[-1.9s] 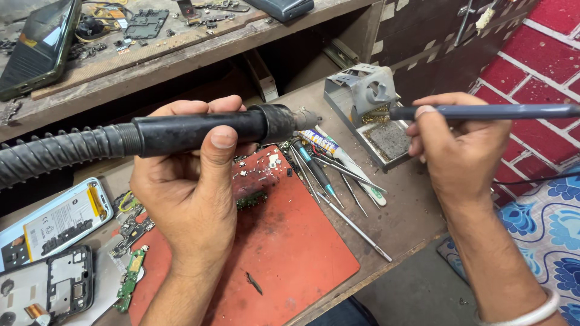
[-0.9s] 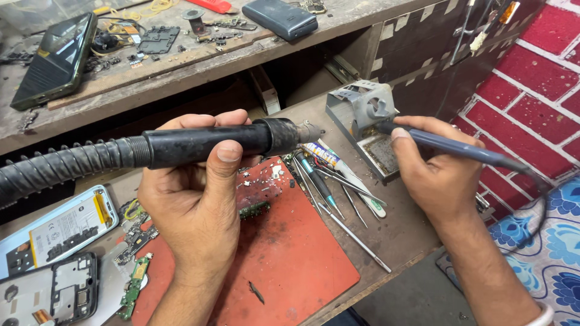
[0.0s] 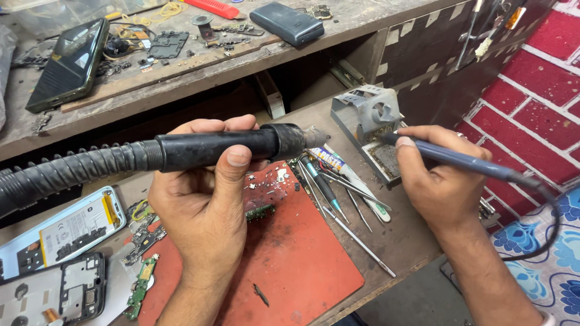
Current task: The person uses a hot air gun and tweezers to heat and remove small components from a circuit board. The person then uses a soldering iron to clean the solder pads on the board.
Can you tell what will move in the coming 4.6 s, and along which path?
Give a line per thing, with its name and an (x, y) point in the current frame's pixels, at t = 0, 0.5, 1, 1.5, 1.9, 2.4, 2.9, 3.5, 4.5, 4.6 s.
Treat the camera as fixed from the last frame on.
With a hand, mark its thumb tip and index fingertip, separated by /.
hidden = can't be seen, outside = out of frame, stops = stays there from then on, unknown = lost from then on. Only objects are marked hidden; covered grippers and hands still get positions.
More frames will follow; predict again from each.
black hot air gun: (225, 147) (226, 146) (225, 146) (226, 145) (229, 145) (231, 142) (166, 171) (154, 192) stops
blue-gray soldering iron: (446, 157) (443, 157) (438, 155) (453, 153) (449, 151) (472, 155) (411, 194) (385, 195) stops
left hand: (241, 143)/(220, 124) (242, 145)/(221, 127) (241, 144)/(223, 126) (242, 144)/(222, 126) (245, 145)/(225, 127) (245, 140)/(224, 120) (186, 166)/(159, 146) (170, 188)/(150, 170) (174, 191)/(157, 173) (174, 190)/(157, 173)
right hand: (408, 138)/(404, 131) (404, 139)/(402, 131) (402, 137)/(401, 129) (411, 135)/(405, 130) (414, 134)/(409, 128) (441, 129)/(430, 130) (346, 188)/(343, 173) (329, 206)/(325, 191) stops

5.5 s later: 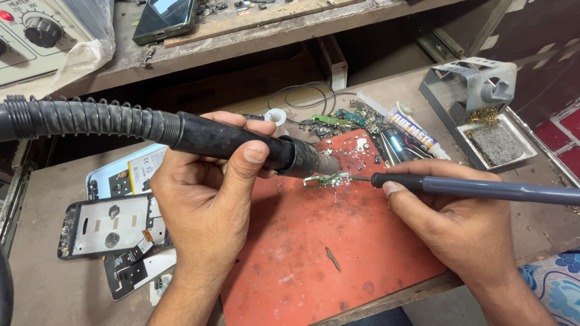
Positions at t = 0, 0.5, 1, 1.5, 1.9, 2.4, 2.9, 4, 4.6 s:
blue-gray soldering iron: (464, 187) (465, 187) (465, 188) (465, 188) (465, 189) (466, 188) (465, 181) (464, 163) hidden
right hand: (392, 187)/(392, 173) (394, 187)/(392, 174) (393, 187)/(394, 175) (393, 188)/(393, 177) (393, 189)/(393, 177) (392, 188)/(393, 176) (392, 185)/(388, 174) (398, 177)/(391, 167) unknown

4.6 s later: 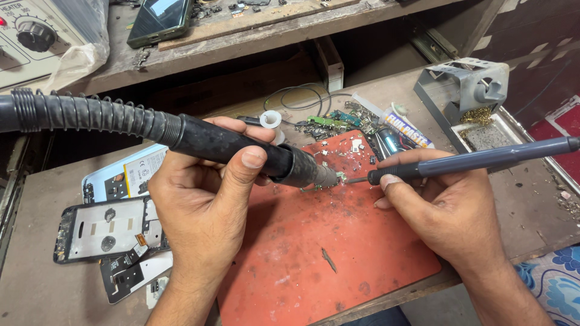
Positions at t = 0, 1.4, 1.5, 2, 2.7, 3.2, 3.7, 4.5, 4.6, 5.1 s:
black hot air gun: (240, 149) (231, 146) stops
blue-gray soldering iron: hidden (450, 170) (451, 169) (450, 170) (450, 171) (445, 172) (446, 174) (444, 179) stops
left hand: (258, 147)/(241, 128) (245, 142)/(231, 124) stops

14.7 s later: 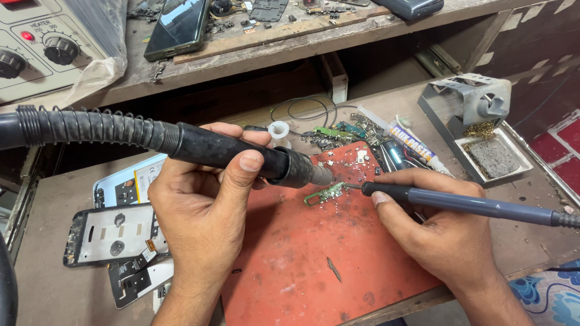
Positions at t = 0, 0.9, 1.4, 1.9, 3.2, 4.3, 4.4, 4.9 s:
blue-gray soldering iron: (448, 201) (447, 209) (445, 208) (445, 208) (452, 204) (471, 209) (476, 206) (461, 194)
right hand: (380, 197)/(379, 182) (381, 201)/(375, 182) (379, 201)/(374, 182) (379, 201)/(375, 182) (383, 196)/(381, 182) (397, 189)/(397, 171) (404, 184)/(404, 165) (389, 192)/(386, 182)

